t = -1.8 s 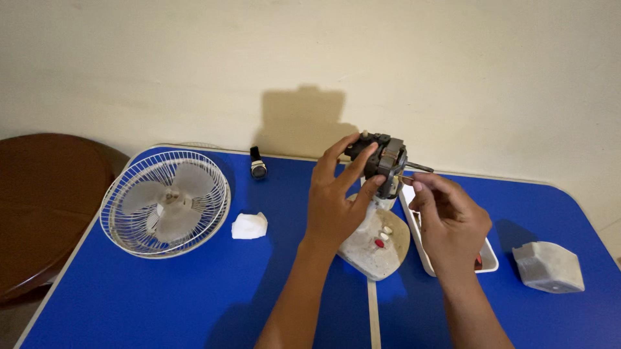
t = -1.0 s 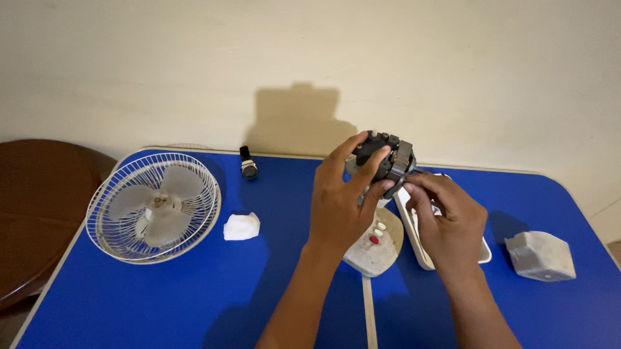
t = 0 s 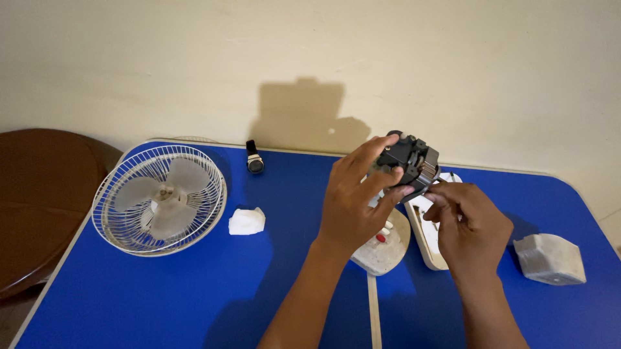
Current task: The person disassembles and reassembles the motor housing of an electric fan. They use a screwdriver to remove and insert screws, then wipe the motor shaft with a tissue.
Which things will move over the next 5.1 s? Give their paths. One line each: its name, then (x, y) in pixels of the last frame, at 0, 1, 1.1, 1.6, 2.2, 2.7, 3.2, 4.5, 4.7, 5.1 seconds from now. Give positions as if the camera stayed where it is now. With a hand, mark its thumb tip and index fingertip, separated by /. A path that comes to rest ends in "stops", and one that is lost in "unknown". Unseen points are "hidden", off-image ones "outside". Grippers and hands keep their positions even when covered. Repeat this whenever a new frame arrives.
large screwdriver with red and black handle: (483, 256) (483, 256) (483, 256) (483, 256) (483, 256) (473, 234) (465, 217) (489, 222) stops
left hand: (411, 190)/(397, 177) (411, 189)/(394, 175) (409, 191)/(395, 177) (409, 191)/(393, 179) (407, 187)/(393, 177) (408, 188)/(391, 169) (399, 188)/(406, 165) stops
right hand: (437, 193)/(434, 191) (432, 196)/(436, 189) (431, 196)/(436, 190) (432, 191)/(434, 185) (429, 184)/(427, 181) (427, 189)/(423, 184) (457, 214)/(460, 211) (481, 224)/(479, 208) stops

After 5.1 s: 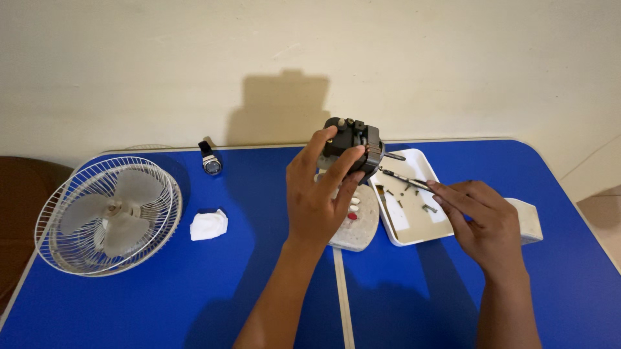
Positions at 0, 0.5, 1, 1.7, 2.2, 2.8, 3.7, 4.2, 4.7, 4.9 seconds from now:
large screwdriver with red and black handle: (444, 193) (445, 192) (446, 192) (449, 181) (445, 184) (447, 187) (444, 184) (453, 182) (459, 181) (450, 181)
right hand: (439, 199)/(434, 181) (440, 197)/(435, 181) (441, 193)/(434, 179) (434, 179)/(436, 177) (428, 182)/(429, 179) (417, 179)/(425, 177) (416, 176)/(410, 169) (410, 174)/(406, 166) (415, 171)/(407, 170) (407, 175)/(402, 170)

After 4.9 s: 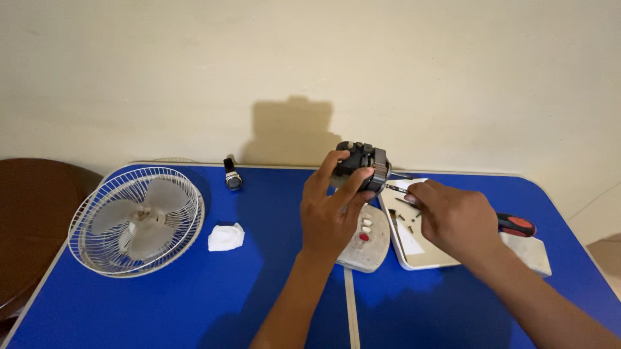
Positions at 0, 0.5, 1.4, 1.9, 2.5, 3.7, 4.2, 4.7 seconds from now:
large screwdriver with red and black handle: (459, 207) (470, 202) (466, 202) (465, 208) (474, 205) (456, 204) (468, 218) (468, 202)
right hand: (418, 200)/(414, 195) (408, 189)/(412, 186) (416, 197)/(410, 182) (407, 193)/(409, 207) (408, 192)/(413, 183) (398, 186)/(416, 212) (405, 200)/(415, 195) (418, 194)/(409, 186)

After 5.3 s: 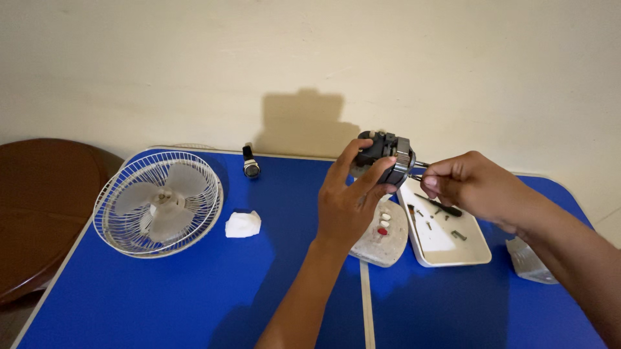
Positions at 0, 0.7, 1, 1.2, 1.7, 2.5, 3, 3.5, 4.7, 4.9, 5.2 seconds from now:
large screwdriver with red and black handle: (475, 198) (489, 197) (489, 202) (476, 199) (491, 198) (493, 201) (501, 198) (503, 198) (471, 231) (474, 226) (468, 223)
left hand: (398, 188)/(392, 158) (401, 186)/(389, 157) (400, 185)/(389, 157) (400, 186)/(390, 158) (400, 186)/(389, 152) (400, 187)/(390, 157) (397, 187)/(384, 155) (399, 187)/(388, 158) (410, 201)/(410, 198) (415, 203)/(408, 199) (416, 201)/(403, 198)
right hand: (422, 182)/(434, 204) (439, 185)/(427, 178) (424, 180)/(433, 191) (424, 181)/(438, 203) (429, 186)/(435, 181) (426, 184)/(424, 193) (440, 185)/(430, 170) (436, 185)/(427, 183) (419, 216)/(417, 196) (418, 215)/(417, 197) (430, 215)/(430, 210)

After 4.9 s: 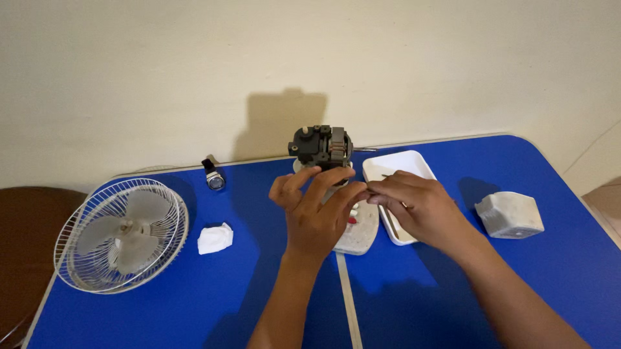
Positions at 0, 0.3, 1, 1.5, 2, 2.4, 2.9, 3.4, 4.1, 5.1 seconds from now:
black and metal fan motor: (323, 148) (323, 148) (322, 152) (321, 153) (322, 154) (321, 154) (317, 155) (315, 155) (313, 153) (306, 154)
large screwdriver with red and black handle: (427, 205) (424, 201) (468, 186) (449, 189) (445, 188) (442, 185) (441, 184) (440, 182) (432, 174) (430, 165)
left hand: (365, 192)/(358, 189) (365, 190)/(353, 189) (347, 180)/(338, 153) (344, 181)/(335, 152) (347, 182)/(336, 153) (348, 181)/(337, 153) (345, 185)/(336, 154) (342, 184)/(333, 154) (342, 181)/(333, 153) (338, 181)/(325, 150)
right hand: (374, 203)/(369, 185) (387, 200)/(386, 194) (457, 195)/(431, 172) (441, 192)/(419, 172) (435, 189)/(419, 172) (429, 187)/(414, 170) (419, 191)/(407, 180) (414, 181)/(414, 190) (411, 174)/(416, 174) (380, 170)/(395, 172)

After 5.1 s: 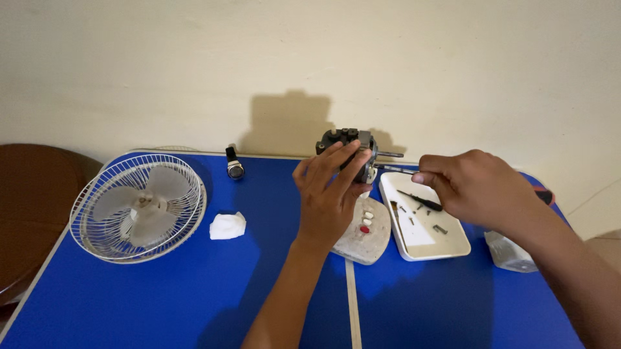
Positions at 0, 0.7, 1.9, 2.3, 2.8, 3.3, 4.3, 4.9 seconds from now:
right hand: (413, 180)/(426, 184) (430, 183)/(424, 179) (410, 176)/(406, 174) (407, 175)/(425, 175) (415, 178)/(415, 177) (402, 175)/(414, 179) (403, 174)/(407, 175) (419, 179)/(409, 166)

